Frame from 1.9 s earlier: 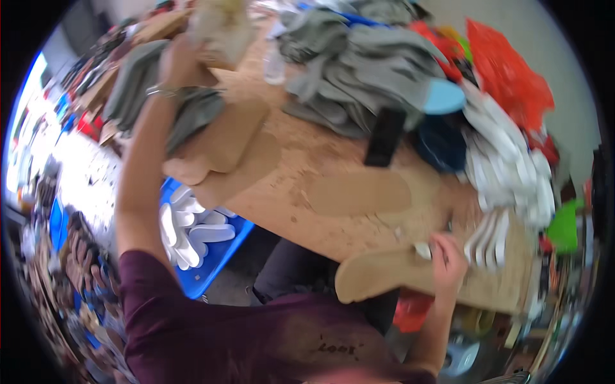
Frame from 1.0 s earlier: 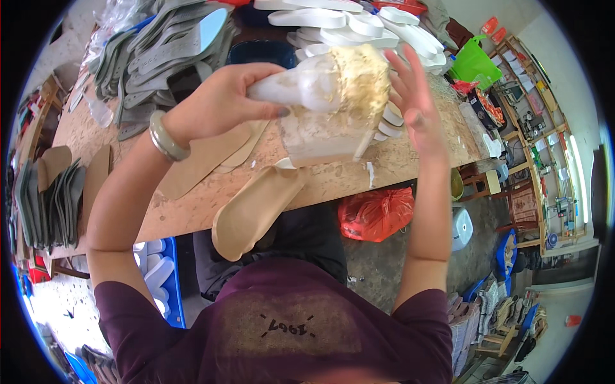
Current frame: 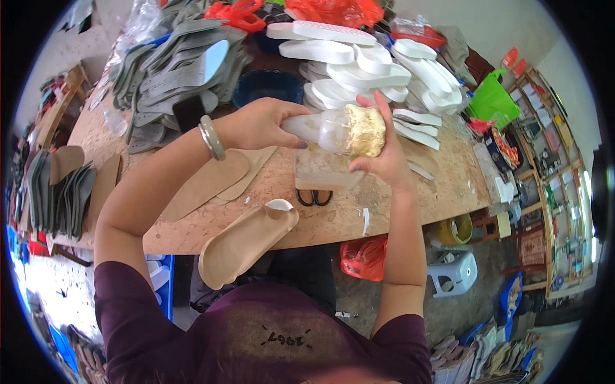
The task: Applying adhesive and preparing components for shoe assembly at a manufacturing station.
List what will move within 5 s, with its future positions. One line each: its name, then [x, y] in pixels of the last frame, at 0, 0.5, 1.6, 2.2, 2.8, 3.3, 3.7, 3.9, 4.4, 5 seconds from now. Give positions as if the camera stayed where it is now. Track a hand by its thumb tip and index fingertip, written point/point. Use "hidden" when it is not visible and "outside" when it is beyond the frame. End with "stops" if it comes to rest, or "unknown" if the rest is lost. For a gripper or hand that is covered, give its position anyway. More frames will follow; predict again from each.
translucent glue pot: [336, 154] [329, 183] [369, 153] [380, 185] [368, 177] [362, 205] [367, 195] stops
translucent cone-shaped cap: [319, 129] [317, 150] [358, 126] [380, 169] [362, 190] [359, 183] [356, 176] [374, 202] [375, 220] [404, 232]
left hand: [301, 147]/[314, 123] [299, 172]/[303, 145] [337, 137]/[349, 111] [355, 164]/[380, 151] [341, 176]/[363, 173] [363, 181]/[376, 178] [391, 156]/[402, 146] [388, 170]/[395, 154] stops
right hand: [345, 169]/[374, 95] [344, 169]/[374, 119] [365, 153]/[410, 141] [368, 218]/[405, 199] [341, 221]/[379, 209] [362, 193]/[393, 161] [345, 183]/[352, 161] [360, 194]/[367, 193] [386, 226]/[386, 232] [437, 243]/[430, 248]

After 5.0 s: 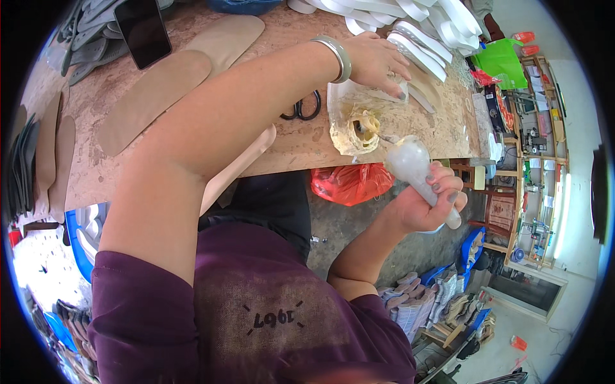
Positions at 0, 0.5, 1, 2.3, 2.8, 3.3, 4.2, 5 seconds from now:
translucent cone-shaped cap: [417, 173] [402, 207] [392, 213] [408, 121] stops
glue brush: [370, 132] [370, 132] [370, 132] [374, 140] [373, 131] [367, 138] [381, 157] [378, 168]
right hand: [452, 195]/[441, 198] [427, 240]/[417, 236] [414, 241]/[407, 238] [377, 164]/[389, 148] [403, 153]/[409, 141] [389, 167]/[396, 155] [404, 174]/[393, 188] [392, 184]/[377, 190]

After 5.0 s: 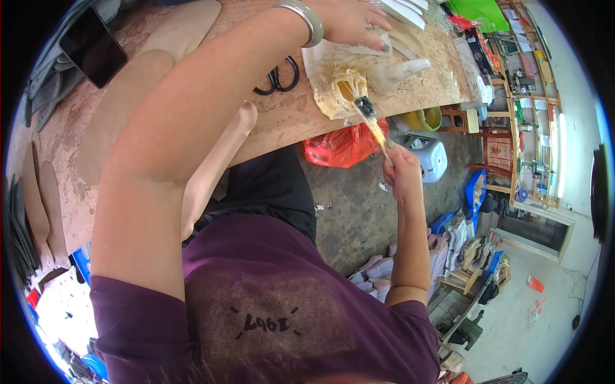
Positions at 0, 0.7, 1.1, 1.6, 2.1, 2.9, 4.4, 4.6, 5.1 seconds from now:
translucent glue pot: [342, 71] [343, 70] [343, 70] [343, 70] [342, 51] stops
glue brush: [376, 130] [441, 118] [380, 108] [381, 104] [428, 143] [371, 111] [388, 142] [396, 140] [372, 111]
white sole with tan cover: [219, 163] [219, 163] [219, 163] [219, 163] [219, 163] [200, 164] [198, 162] [195, 165] [183, 170]
right hand: [389, 141]/[374, 150] [460, 143]/[447, 132] [404, 119]/[393, 117] [394, 121]/[384, 118] [432, 165]/[418, 151] [391, 140]/[390, 127] [403, 165]/[404, 154] [412, 158]/[401, 149] [388, 136]/[387, 126]

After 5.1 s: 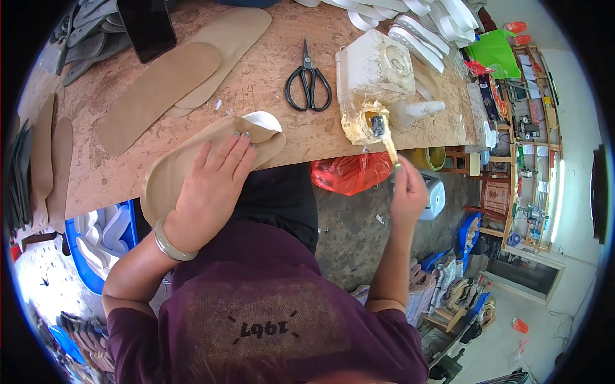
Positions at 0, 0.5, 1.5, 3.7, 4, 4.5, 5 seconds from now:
glue brush: [388, 142] [391, 143] [282, 124] [267, 131] [310, 100] [477, 131] [454, 126]
white sole with tan cover: [209, 163] [211, 166] [207, 171] [207, 172] [206, 173] [197, 168] [65, 161]
left hand: [231, 178]/[250, 147] [235, 178]/[251, 145] [246, 177]/[256, 145] [249, 177]/[257, 147] [248, 178]/[256, 147] [246, 183]/[255, 153] [82, 140]/[71, 105]
right hand: [401, 166]/[400, 157] [405, 163]/[398, 153] [335, 139]/[323, 129] [326, 137]/[321, 132] [372, 118]/[365, 106] [472, 161]/[480, 147] [441, 156]/[455, 144]

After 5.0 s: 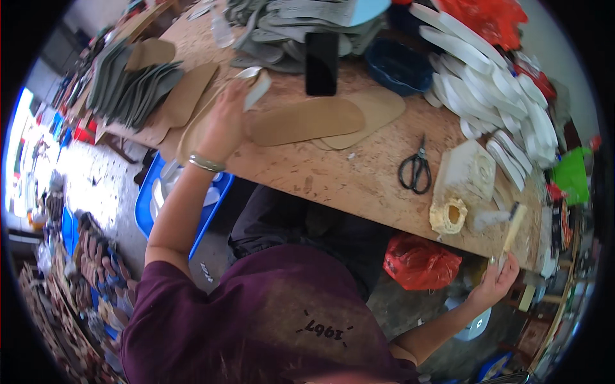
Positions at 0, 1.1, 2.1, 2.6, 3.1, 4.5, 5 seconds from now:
translucent cone-shaped cap: [490, 219] hidden [500, 230] [496, 204] [517, 208] [494, 218] [480, 221]
glue brush: [511, 233] [469, 217] [462, 210] stops
left hand: [240, 113]/[247, 84] [348, 204]/[361, 191] [454, 181]/[472, 166] [457, 178]/[472, 171] [457, 181]/[474, 174] [470, 221]/[472, 217] [465, 182]/[479, 169]
right hand: [496, 262]/[510, 254] [480, 223]/[485, 222] [509, 241]/[513, 231] [511, 211]/[515, 200] [537, 208]/[535, 201] [516, 218]/[512, 208] [495, 226]/[495, 217]

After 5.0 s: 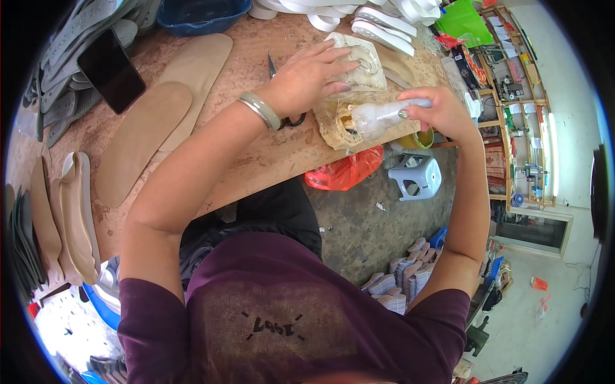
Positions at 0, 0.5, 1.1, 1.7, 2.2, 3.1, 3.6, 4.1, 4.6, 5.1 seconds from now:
translucent glue pot: [352, 94] [352, 93] [353, 93] [354, 92] [355, 89] [431, 115] [436, 108] [445, 111] stops
translucent cone-shaped cap: [384, 114] [381, 115] [388, 120] [367, 120] [460, 123] stops
black scissors: [284, 104] [284, 104] [284, 104] [284, 104] [284, 104] [284, 104] [284, 104] [284, 104] [284, 104] [303, 69]
tan insole-shaped piece: [143, 142] [143, 142] [143, 142] [143, 142] [143, 142] [143, 142] [143, 142] [143, 142] [136, 144] [153, 164]
right hand: [406, 114]/[400, 102] [404, 111]/[398, 101] [409, 119]/[405, 108] [383, 119]/[386, 108] [417, 94]/[413, 77] [453, 118]/[449, 112] [463, 108]/[455, 103] outside [224, 101]/[220, 97] [312, 93]/[306, 77]

